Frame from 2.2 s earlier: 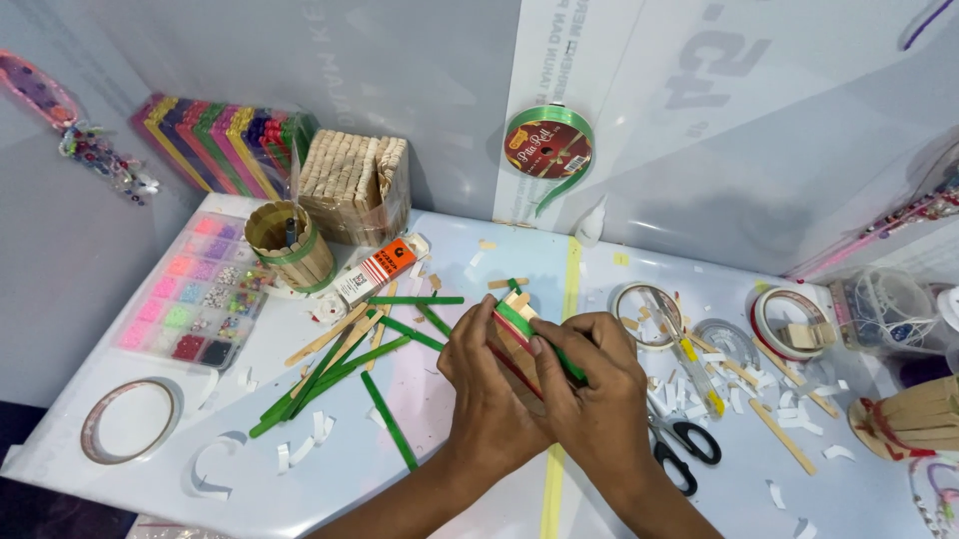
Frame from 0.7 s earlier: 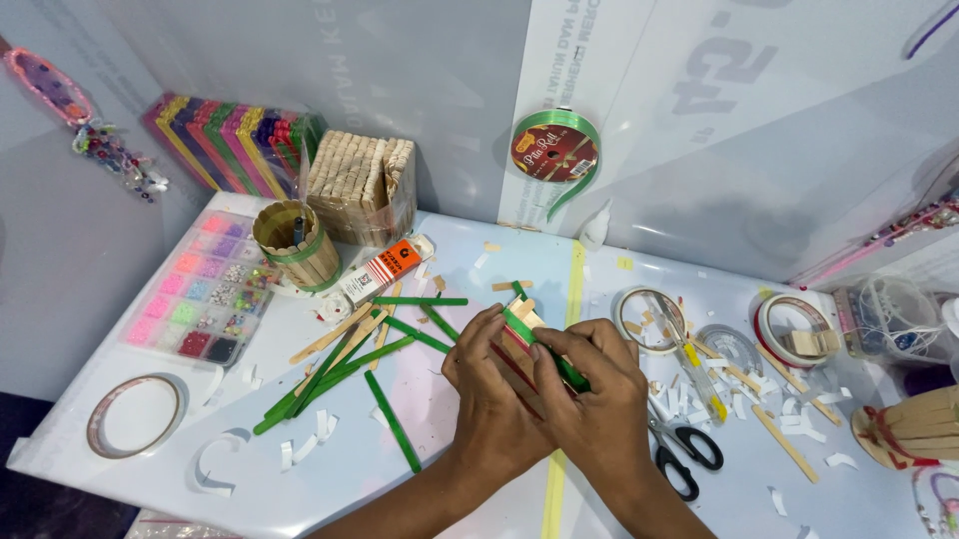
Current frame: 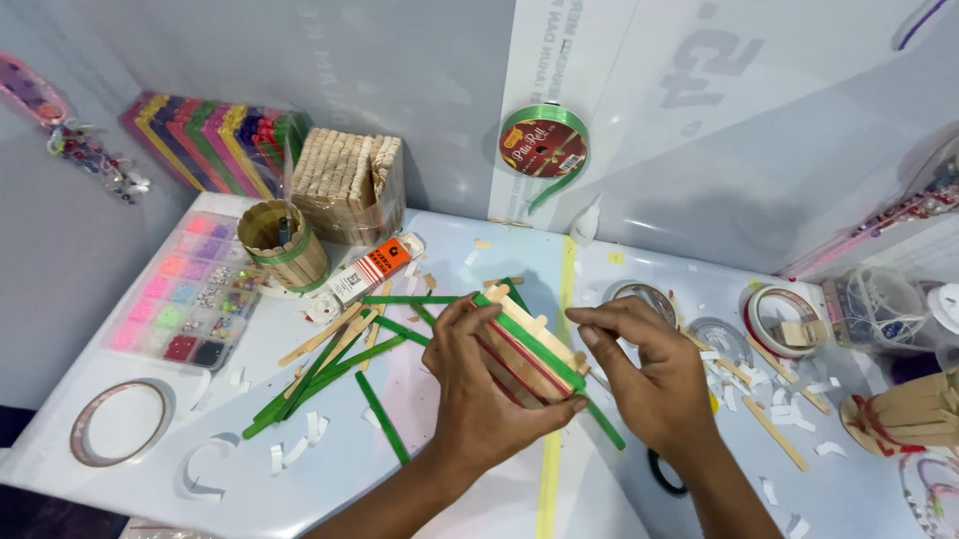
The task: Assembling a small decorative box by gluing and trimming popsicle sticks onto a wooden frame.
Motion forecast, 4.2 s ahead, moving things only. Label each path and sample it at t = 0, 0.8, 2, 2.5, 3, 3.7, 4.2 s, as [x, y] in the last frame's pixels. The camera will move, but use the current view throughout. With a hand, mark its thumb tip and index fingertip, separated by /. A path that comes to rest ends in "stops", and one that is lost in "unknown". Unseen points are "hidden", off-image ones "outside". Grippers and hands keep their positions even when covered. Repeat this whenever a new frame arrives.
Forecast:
left hand: [582, 407]/[492, 310] [579, 393]/[490, 301] [569, 386]/[501, 324] [565, 380]/[501, 326] [565, 381]/[497, 325] [578, 382]/[487, 321] [575, 384]/[493, 321]
right hand: [589, 332]/[571, 312] [579, 382]/[563, 364] [550, 379]/[556, 349] [551, 380]/[549, 350] [558, 377]/[555, 357] stops

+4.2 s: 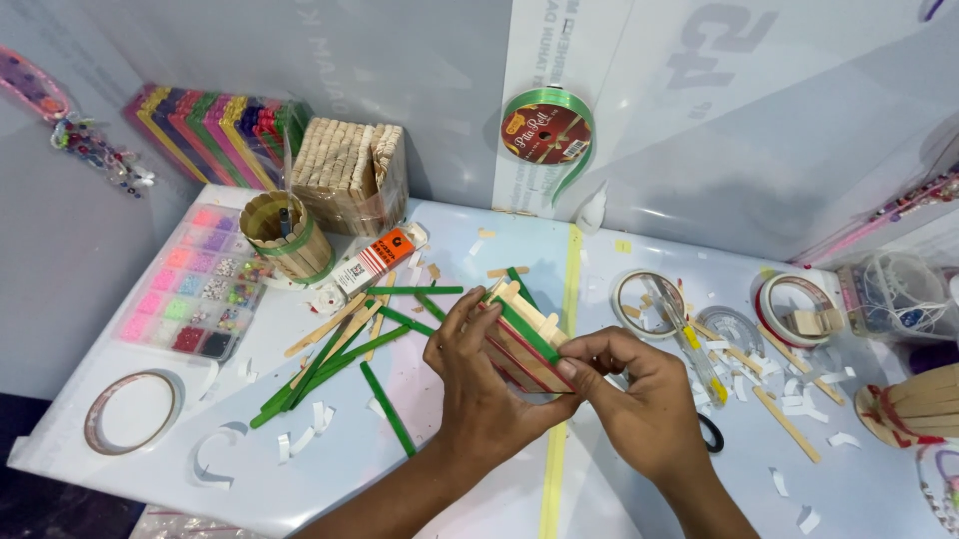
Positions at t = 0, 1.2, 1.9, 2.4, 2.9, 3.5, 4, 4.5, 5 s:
popsicle stick box: [523, 343] [524, 343] [523, 345] [522, 340] [523, 338] [533, 343] [536, 346] [526, 338] [522, 323]
short green popsicle stick: [526, 329] [525, 331] [524, 329] [525, 332] [531, 334] [538, 333] [540, 327] [534, 326] [525, 306]
left hand: [578, 374]/[494, 311] [576, 374]/[496, 314] [571, 369]/[498, 309] [581, 374]/[488, 308] [586, 383]/[482, 301] [585, 387]/[494, 291] [583, 387]/[503, 284] [581, 377]/[495, 284] [570, 365]/[486, 267]
right hand: [563, 365]/[560, 354] [555, 365]/[552, 344] [552, 361]/[550, 340] [578, 367]/[567, 347] [594, 384]/[571, 357] [606, 374]/[570, 360] [599, 370]/[566, 353] [593, 365]/[563, 348] [589, 359]/[566, 333]

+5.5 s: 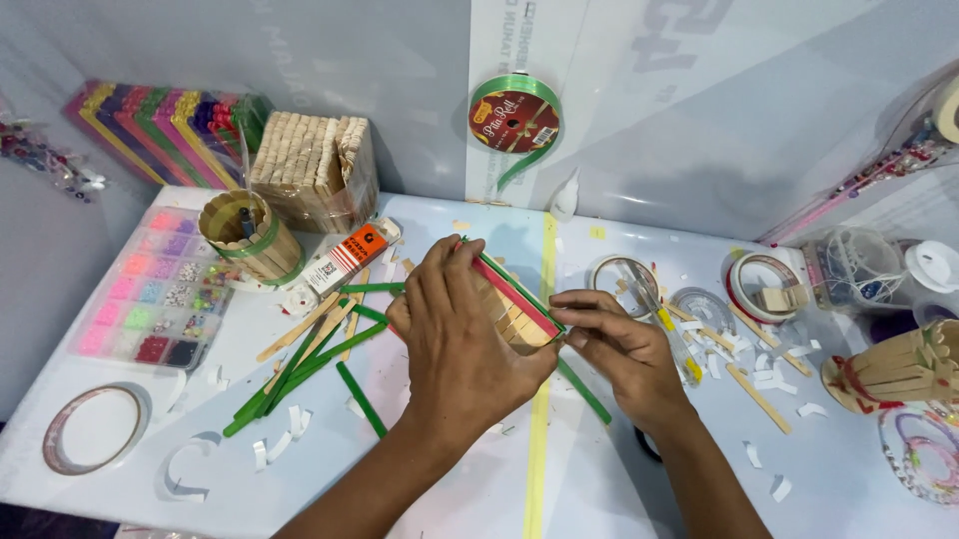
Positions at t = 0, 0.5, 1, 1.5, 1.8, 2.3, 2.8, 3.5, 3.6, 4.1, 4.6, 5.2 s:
popsicle stick box: [511, 307] [520, 306] [529, 304] [536, 303] [545, 306] [544, 330] [531, 331] [507, 321] [506, 322] [502, 328] [527, 343] [535, 343]
short green popsicle stick: [514, 286] [531, 287] [550, 283] [565, 279] [623, 257] [625, 335] [617, 333] [608, 334] stops
black-handled scissors: [646, 437] [646, 437] [646, 437] [646, 437] [646, 437] [646, 437] [646, 437] [654, 403] [647, 406] [678, 403] [642, 391] [616, 386]
left hand: [557, 343]/[477, 247] [559, 341]/[485, 246] [571, 335]/[500, 247] [575, 339]/[502, 240] [582, 355]/[506, 237] [585, 364]/[507, 250] [553, 346]/[508, 248] [518, 331]/[474, 230] [519, 334]/[476, 233] [512, 336]/[477, 232] [535, 388]/[505, 242] [546, 399]/[511, 243]
right hand: [573, 341]/[555, 316] [581, 333]/[559, 314] [575, 334]/[566, 317] [585, 325]/[579, 309] [633, 305]/[629, 287] [649, 354]/[633, 341] [631, 362]/[623, 350] [665, 431]/[648, 394] [650, 454]/[648, 407] [699, 450]/[677, 404] [638, 452]/[622, 384] [636, 443]/[608, 385]

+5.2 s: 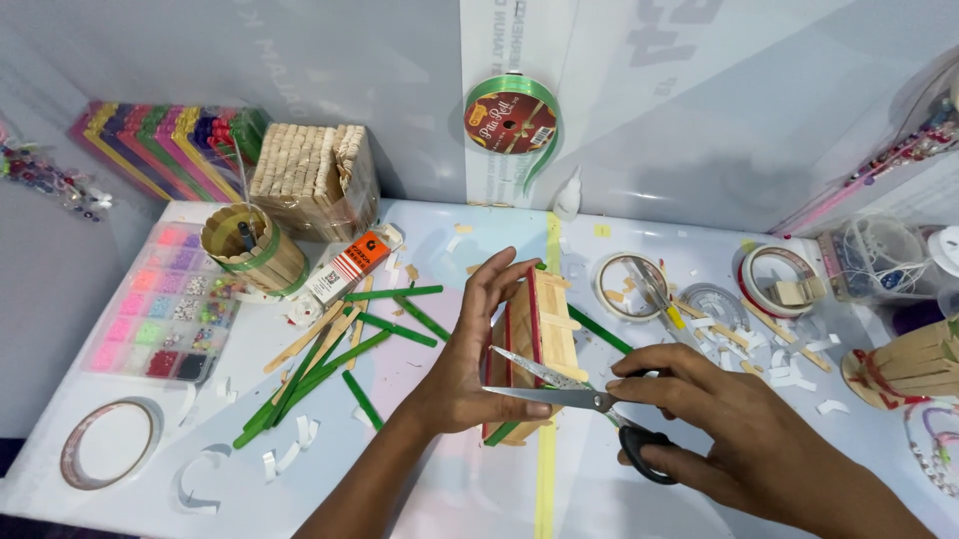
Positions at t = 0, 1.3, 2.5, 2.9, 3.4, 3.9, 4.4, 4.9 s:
popsicle stick box: [535, 350] [536, 351] [541, 358] [538, 362] [539, 363] [532, 356] [500, 326] [474, 307]
black-handled scissors: [607, 404] [607, 410] [627, 427] [639, 436] hidden [674, 362] [714, 367] [719, 352]
left hand: [548, 408]/[509, 248] [544, 419]/[509, 247] [546, 412]/[522, 256] [547, 418]/[523, 258] [553, 392]/[516, 256] [543, 357]/[501, 252] [500, 330]/[450, 224] [477, 327]/[405, 218]
right hand: [645, 449]/[614, 390] [650, 448]/[614, 394] [655, 447]/[620, 392] [654, 444]/[615, 397] [653, 450]/[632, 387] [669, 397]/[656, 343] [692, 422]/[706, 389] [645, 371]/[643, 355]

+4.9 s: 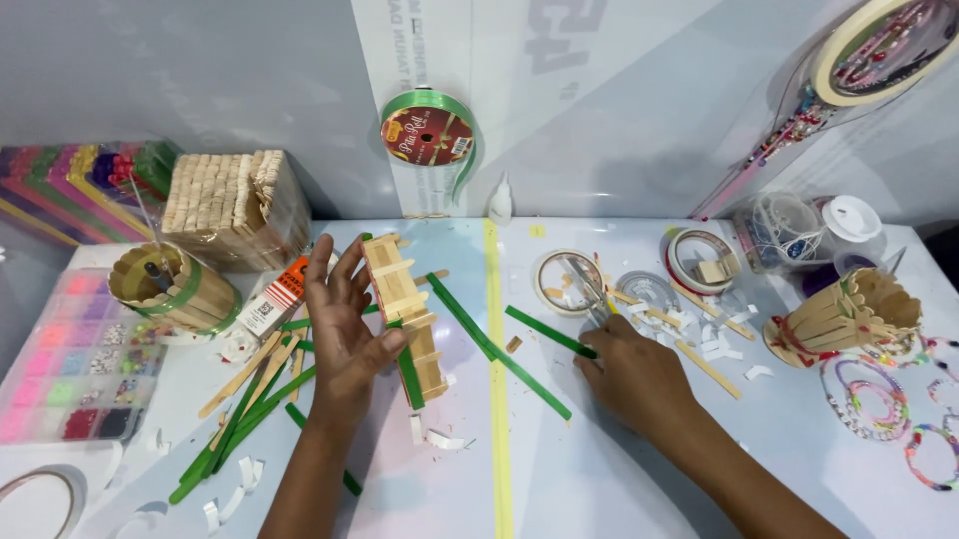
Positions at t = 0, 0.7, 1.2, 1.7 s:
popsicle stick box: [403, 319] [389, 310] [351, 303] [378, 305]
long green popsicle stick: [529, 380] [529, 380] [504, 371] [530, 342]
left hand: [405, 338]/[325, 237] [387, 327]/[303, 239] [350, 317]/[255, 235] [389, 329]/[287, 234]
right hand: [586, 360]/[584, 345] [570, 357]/[564, 358] [546, 388]/[547, 383] [556, 365]/[548, 364]

